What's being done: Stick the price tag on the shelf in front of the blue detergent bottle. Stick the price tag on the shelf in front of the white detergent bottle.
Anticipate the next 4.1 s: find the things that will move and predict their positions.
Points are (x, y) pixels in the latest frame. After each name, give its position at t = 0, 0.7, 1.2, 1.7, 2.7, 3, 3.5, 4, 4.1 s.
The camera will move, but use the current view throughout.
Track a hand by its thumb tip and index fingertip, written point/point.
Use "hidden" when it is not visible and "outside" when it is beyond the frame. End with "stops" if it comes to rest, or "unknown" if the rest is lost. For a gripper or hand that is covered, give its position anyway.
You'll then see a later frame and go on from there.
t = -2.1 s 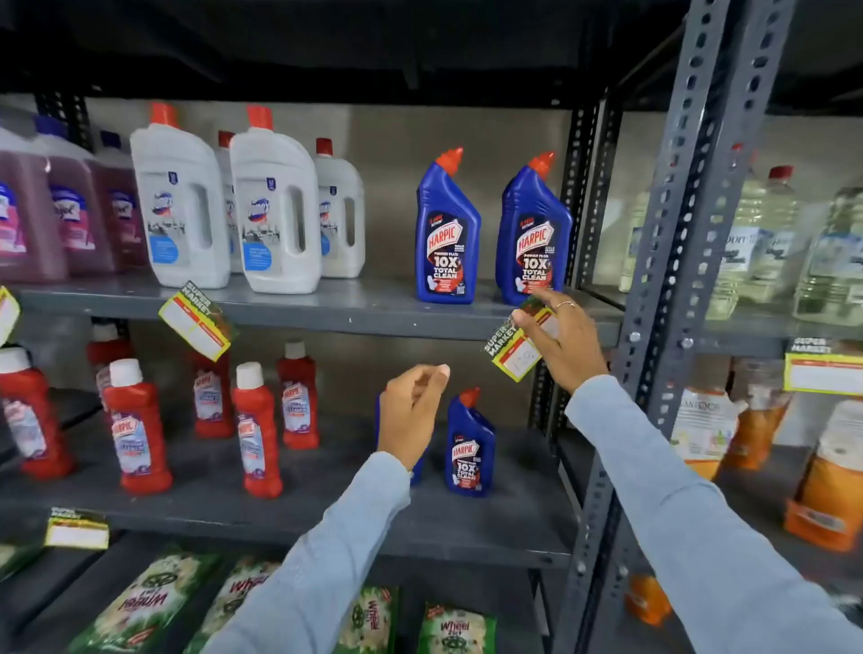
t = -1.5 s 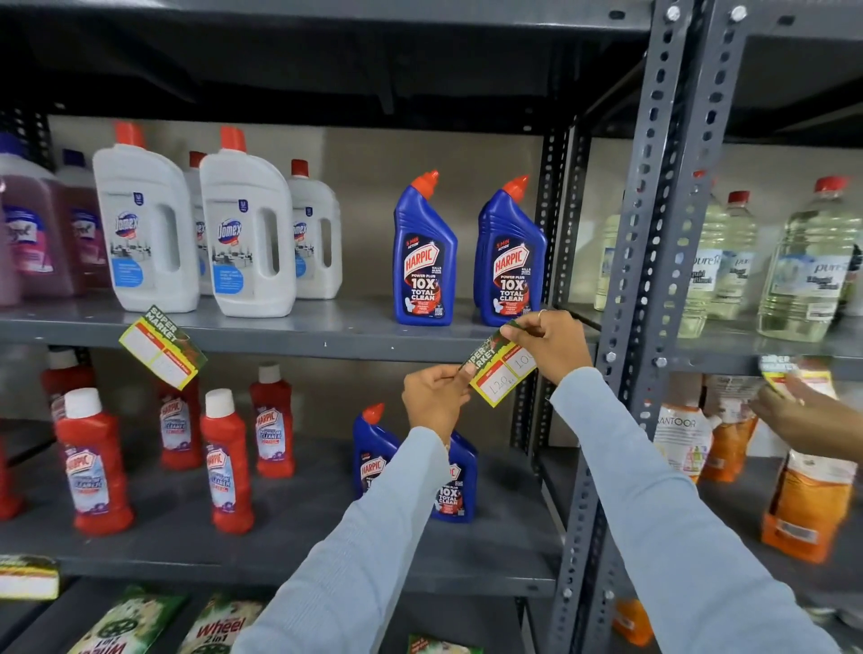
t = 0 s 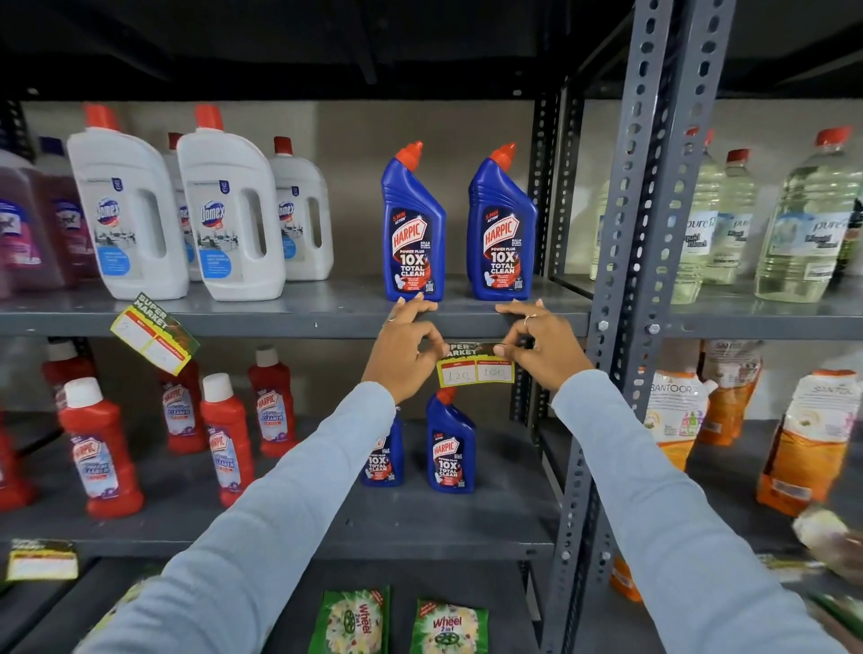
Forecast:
yellow supermarket price tag: (475, 364) (471, 342) (471, 341) (472, 343) (462, 342) stops
yellow supermarket price tag: (154, 334) (154, 334) (154, 334) (154, 334) (154, 334) (152, 334) (152, 340) (157, 366) (161, 362)
left hand: (444, 346)/(445, 342) (448, 313)/(438, 310) (449, 314)/(433, 305) (445, 329)/(446, 308) (94, 317)/(101, 283) (133, 303)/(144, 297) (131, 307)/(128, 315) (120, 343)/(120, 346) (123, 341)/(124, 343)
right hand: (497, 351)/(499, 353) (495, 316)/(499, 317) (486, 319)/(503, 313) (471, 315)/(502, 317) (152, 362)/(185, 368) (162, 341)/(202, 342) (176, 336)/(189, 336) (180, 347)/(198, 342) (184, 343)/(203, 341)

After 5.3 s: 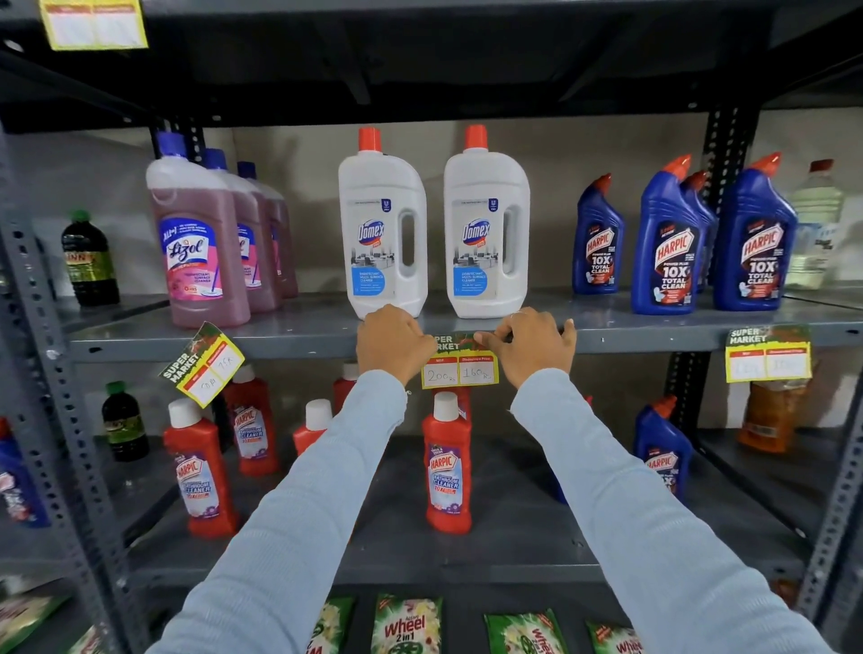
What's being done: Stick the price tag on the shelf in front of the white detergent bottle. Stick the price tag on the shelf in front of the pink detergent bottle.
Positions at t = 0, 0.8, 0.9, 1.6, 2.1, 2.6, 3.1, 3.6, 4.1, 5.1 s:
yellow supermarket price tag: (204, 364) (204, 364) (204, 364) (202, 372) (210, 369) (196, 388) (202, 388) (205, 371) stops
left hand: (429, 336)/(422, 339) (424, 336)/(411, 343) (417, 347)/(407, 346) (160, 367)/(152, 370) (161, 380)/(162, 383) (149, 367)/(144, 370) (161, 369)/(154, 373) (164, 350)/(158, 353) (167, 347)/(158, 351) (189, 339)/(173, 334)
right hand: (481, 330)/(498, 350) (463, 339)/(506, 347) (462, 341)/(504, 346) (176, 345)/(202, 331) (194, 329)/(208, 335) (204, 359)/(215, 359) (205, 363)/(220, 359) (212, 345)/(225, 349) (212, 343)/(228, 348) (220, 346)/(230, 344)

